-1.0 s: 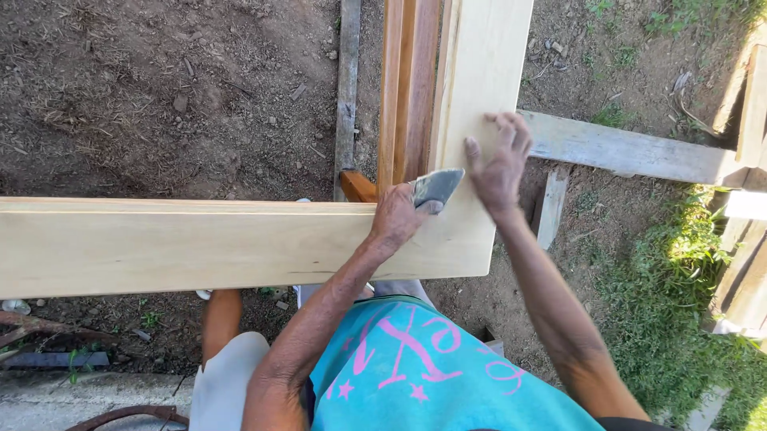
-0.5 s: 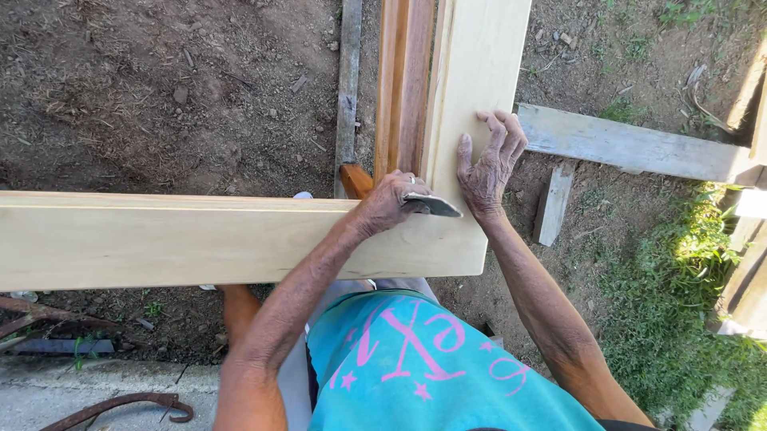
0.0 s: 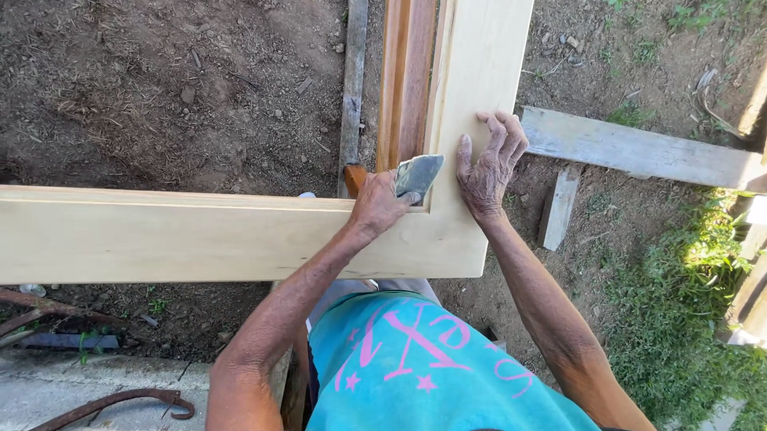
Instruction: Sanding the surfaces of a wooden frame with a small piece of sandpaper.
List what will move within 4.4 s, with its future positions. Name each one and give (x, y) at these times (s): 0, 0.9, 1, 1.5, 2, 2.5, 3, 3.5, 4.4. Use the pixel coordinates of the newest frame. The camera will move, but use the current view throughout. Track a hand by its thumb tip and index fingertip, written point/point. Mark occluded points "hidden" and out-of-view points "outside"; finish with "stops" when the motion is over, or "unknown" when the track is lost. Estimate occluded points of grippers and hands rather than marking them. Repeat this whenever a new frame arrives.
small grey piece of sandpaper: (417, 177) (409, 172) (389, 160) (432, 173) (396, 193) (403, 205) (396, 168) (413, 244) (424, 154)
left hand: (415, 198)/(407, 187) (418, 191)/(405, 186) (405, 188)/(392, 178) (406, 209)/(398, 193) (298, 200)/(263, 181) (296, 200)/(261, 181) (294, 200)/(257, 181) stops
right hand: (465, 140)/(484, 116) (465, 140)/(484, 116) (463, 140)/(485, 116) (434, 175)/(432, 162) (402, 197)/(403, 182) (403, 204)/(407, 189) (409, 165)/(401, 165) (424, 249)/(417, 220) (418, 166)/(403, 147)

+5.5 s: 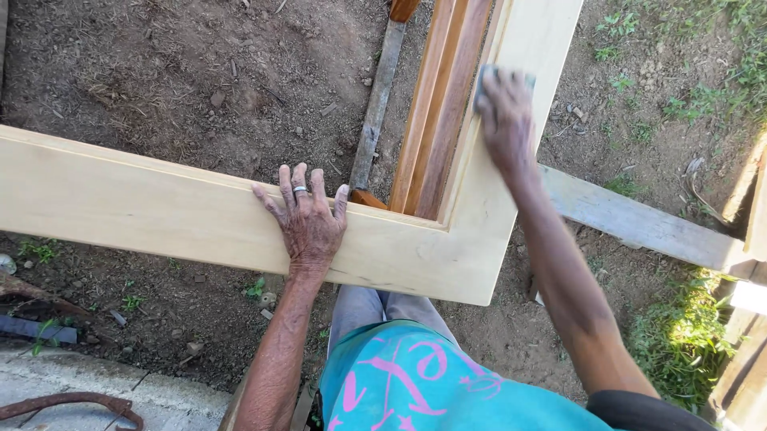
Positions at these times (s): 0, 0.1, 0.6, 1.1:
small grey piece of sandpaper: (503, 90) (484, 154) (507, 127) (474, 229)
right hand: (482, 100)/(487, 75) (465, 170)/(466, 144) (491, 138)/(492, 113) (460, 274)/(448, 252)

